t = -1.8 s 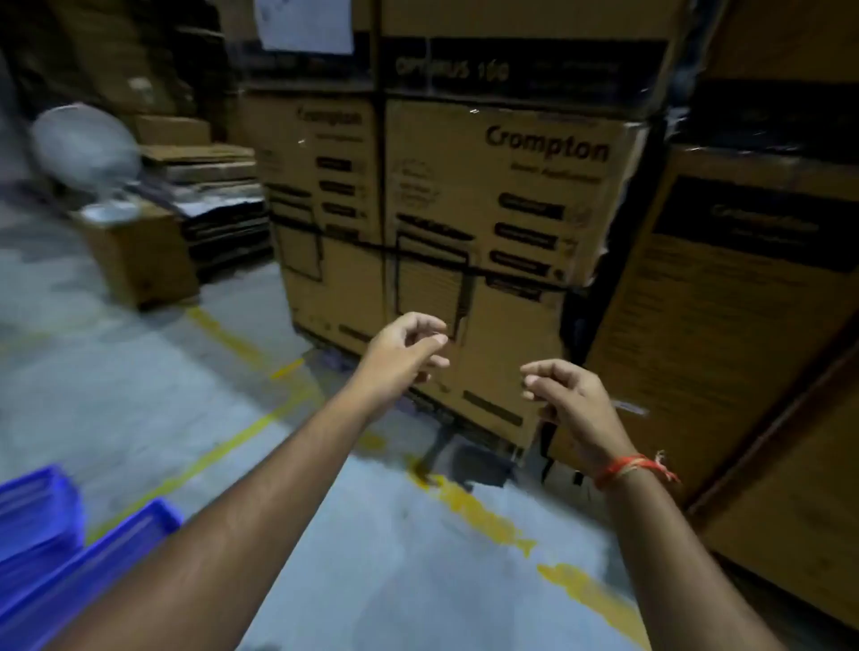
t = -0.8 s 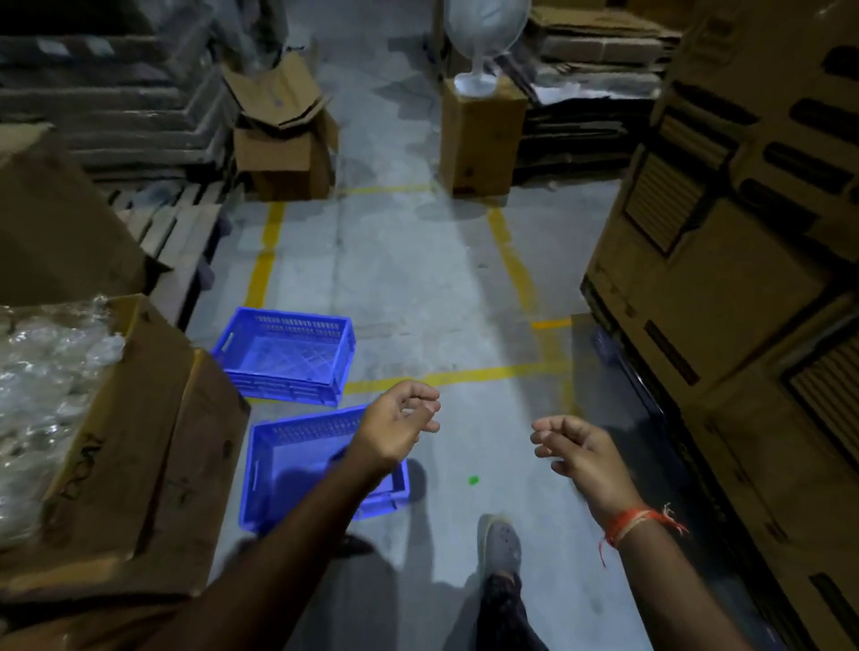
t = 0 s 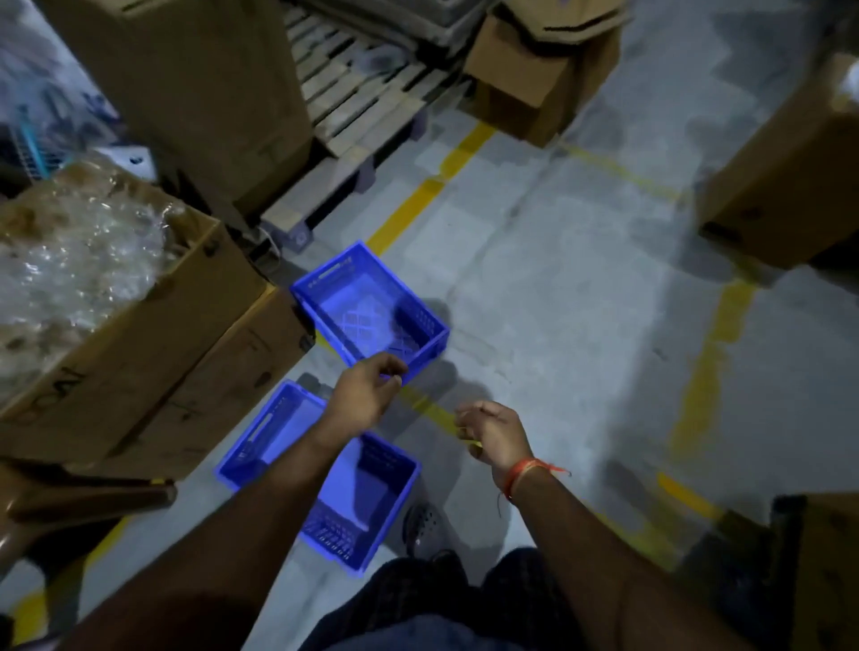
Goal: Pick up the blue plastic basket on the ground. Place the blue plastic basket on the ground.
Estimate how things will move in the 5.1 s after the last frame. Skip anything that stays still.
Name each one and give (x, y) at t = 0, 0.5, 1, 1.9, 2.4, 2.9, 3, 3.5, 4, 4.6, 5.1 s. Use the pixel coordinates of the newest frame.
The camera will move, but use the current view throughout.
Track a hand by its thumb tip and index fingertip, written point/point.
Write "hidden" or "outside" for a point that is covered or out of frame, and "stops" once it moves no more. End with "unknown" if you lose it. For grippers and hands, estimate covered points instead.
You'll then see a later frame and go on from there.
blue plastic basket with slotted bottom: (368, 314) (368, 314) (370, 308) (390, 318) (383, 334) (384, 335) (387, 336) (392, 328) (379, 406) (342, 571) outside
left hand: (401, 382)/(409, 377) (373, 307)/(379, 304) (382, 322)/(386, 317) (350, 315)/(346, 304) (324, 349)/(321, 339) (317, 351)/(320, 345) (315, 353)/(323, 344) (302, 343)/(308, 337) (235, 466)/(244, 444) outside outside
right hand: (464, 422)/(457, 417) (411, 340)/(408, 347) (398, 353)/(404, 353) (446, 322)/(440, 316) (440, 323)/(437, 315) (444, 325)/(440, 318) (448, 327)/(444, 319) (471, 316)/(467, 312) (489, 358)/(477, 357) (433, 446)/(426, 447) outside

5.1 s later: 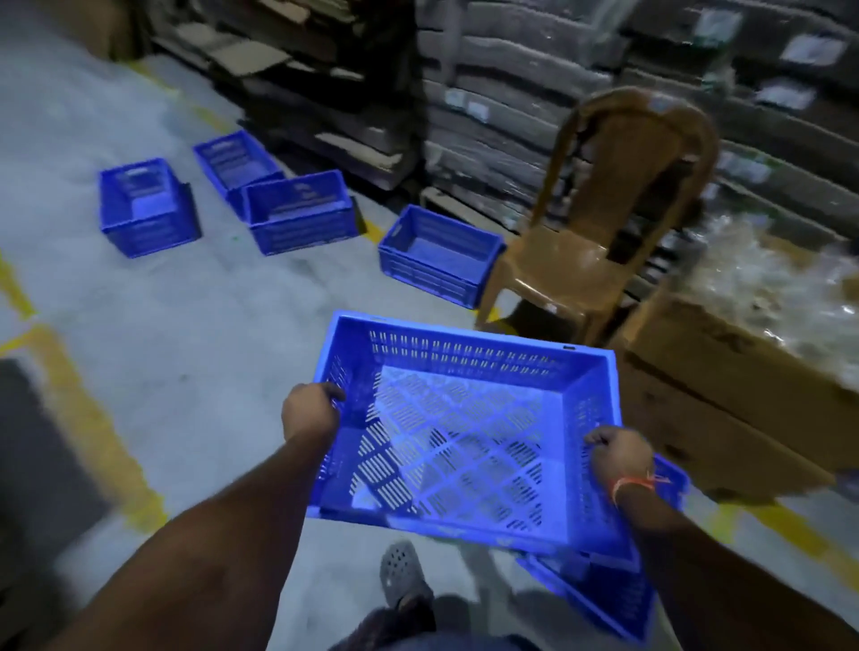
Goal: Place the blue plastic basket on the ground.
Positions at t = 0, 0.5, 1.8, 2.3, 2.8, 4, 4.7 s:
blue plastic basket with slotted bottom: (466, 438) (295, 331) (70, 373) (127, 421) (152, 449) (164, 456) (151, 426)
left hand: (325, 407)/(342, 397) (159, 372)/(176, 358) (88, 470)/(78, 470) (166, 484)/(159, 489) (190, 509)/(183, 513) (211, 502)/(205, 502) (46, 412)/(21, 423)
right hand: (601, 459)/(585, 447) (401, 297)/(389, 296) (62, 307)/(52, 314) (96, 370)/(91, 378) (120, 402)/(120, 410) (143, 408)/(129, 419) (21, 370)/(0, 388)

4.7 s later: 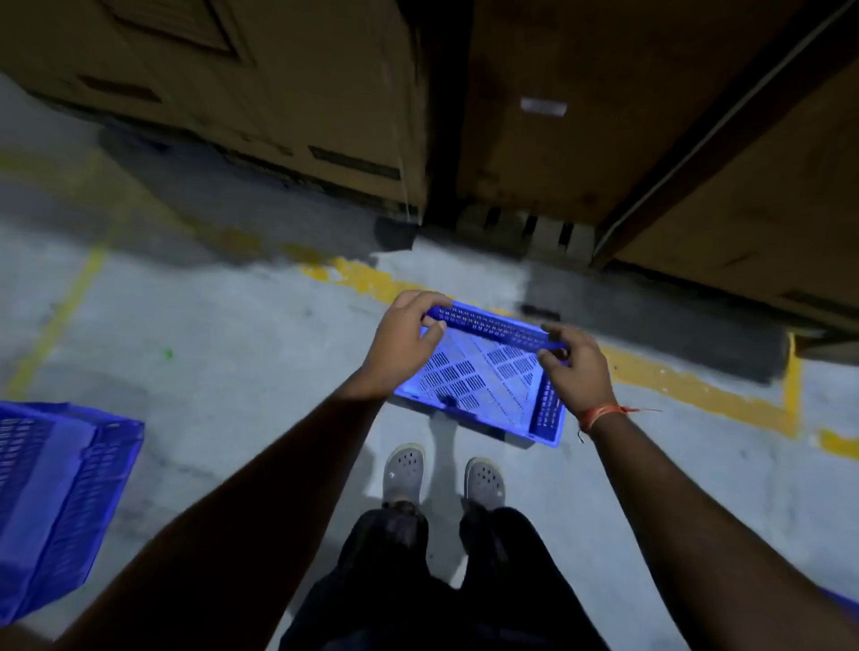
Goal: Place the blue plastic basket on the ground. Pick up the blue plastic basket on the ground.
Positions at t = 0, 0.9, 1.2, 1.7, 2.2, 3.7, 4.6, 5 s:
blue plastic basket with solid bottom: (47, 503) (47, 503) (47, 503) (47, 503) (47, 503) (45, 499) outside outside
left hand: (438, 327)/(449, 306) (174, 416)/(164, 385) outside outside outside outside outside outside
right hand: (545, 357)/(544, 331) (390, 317)/(369, 295) (157, 382)/(121, 368) outside outside (37, 437)/(34, 435) outside outside

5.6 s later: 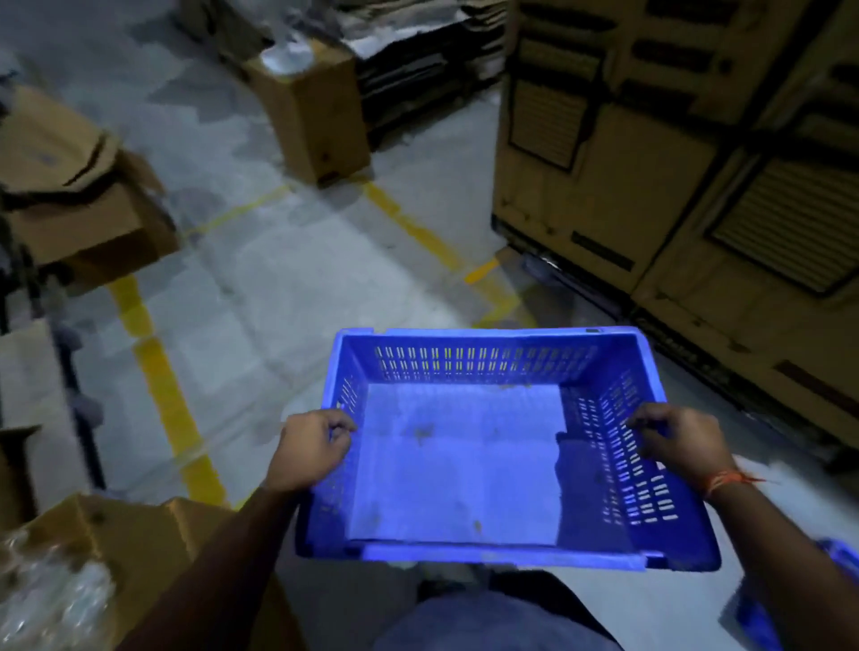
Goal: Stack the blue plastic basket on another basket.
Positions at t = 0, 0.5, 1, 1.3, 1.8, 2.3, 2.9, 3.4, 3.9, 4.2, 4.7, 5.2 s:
blue plastic basket with solid bottom: (486, 450) (691, 626) outside outside outside outside outside outside outside outside outside outside
left hand: (342, 436)/(352, 435) (529, 476)/(541, 481) outside outside outside outside outside outside outside outside stops
right hand: (650, 442)/(632, 431) outside outside unknown

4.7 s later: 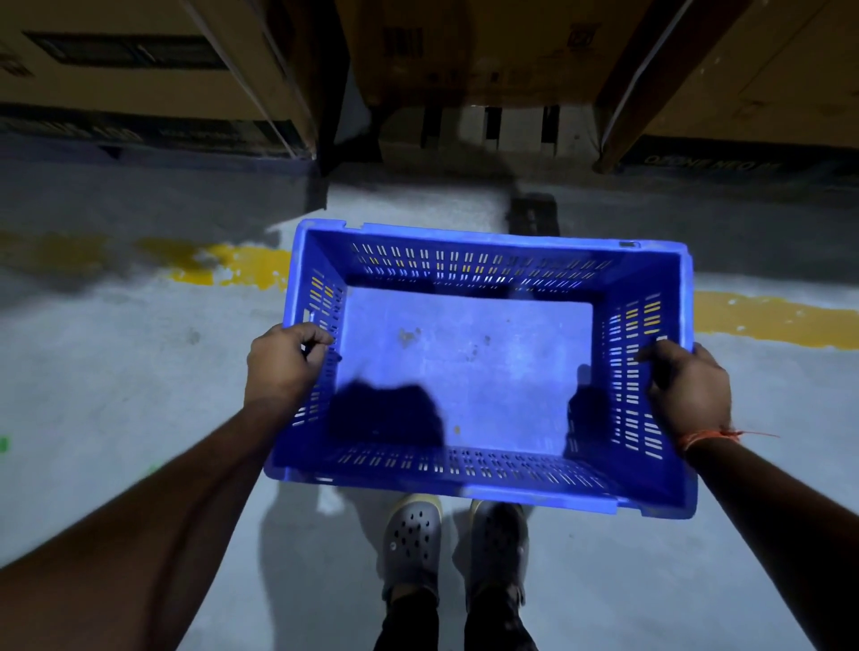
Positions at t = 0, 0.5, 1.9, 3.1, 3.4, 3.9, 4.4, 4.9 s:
blue plastic basket with solid bottom: (478, 366) (483, 368) (475, 363) (470, 376) (468, 385) (471, 417) (470, 430) (467, 436)
left hand: (320, 346)/(325, 341) (320, 348)/(326, 343) (324, 337)/(330, 332) (321, 375)/(323, 364) (305, 423)/(314, 398) (308, 407)/(313, 397) (312, 409)/(315, 401) (287, 405)/(313, 394)
right hand: (654, 385)/(648, 358) (656, 383)/(647, 360) (668, 380)/(651, 360) (650, 396)/(637, 378) (655, 444)/(641, 424) (653, 441)/(639, 419) (641, 428)/(632, 413) (644, 431)/(628, 422)

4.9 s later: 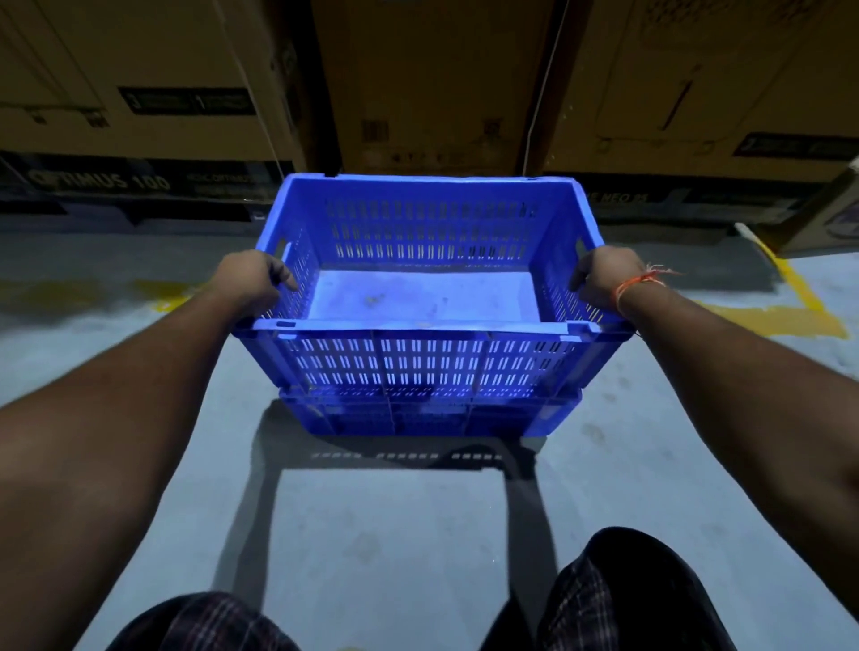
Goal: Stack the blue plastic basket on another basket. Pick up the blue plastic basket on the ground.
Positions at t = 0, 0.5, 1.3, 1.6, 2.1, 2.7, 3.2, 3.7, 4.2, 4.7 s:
blue plastic basket with solid bottom: (429, 287) (433, 291) (431, 290) (420, 282) (415, 282) (410, 280) (409, 279) (421, 109) stops
left hand: (263, 294)/(288, 291) (283, 287)/(294, 285) (270, 287)/(287, 286) (263, 279)/(279, 279) (263, 277)/(277, 276) (264, 279)/(279, 278) (275, 281)/(277, 278) (284, 155)/(278, 153) unknown
right hand: (584, 288)/(570, 288) (584, 280)/(572, 284) (577, 280)/(567, 284) (562, 272)/(556, 272) (558, 270)/(556, 270) (566, 261)/(567, 257) (560, 259)/(557, 261) (612, 152)/(605, 138) unknown

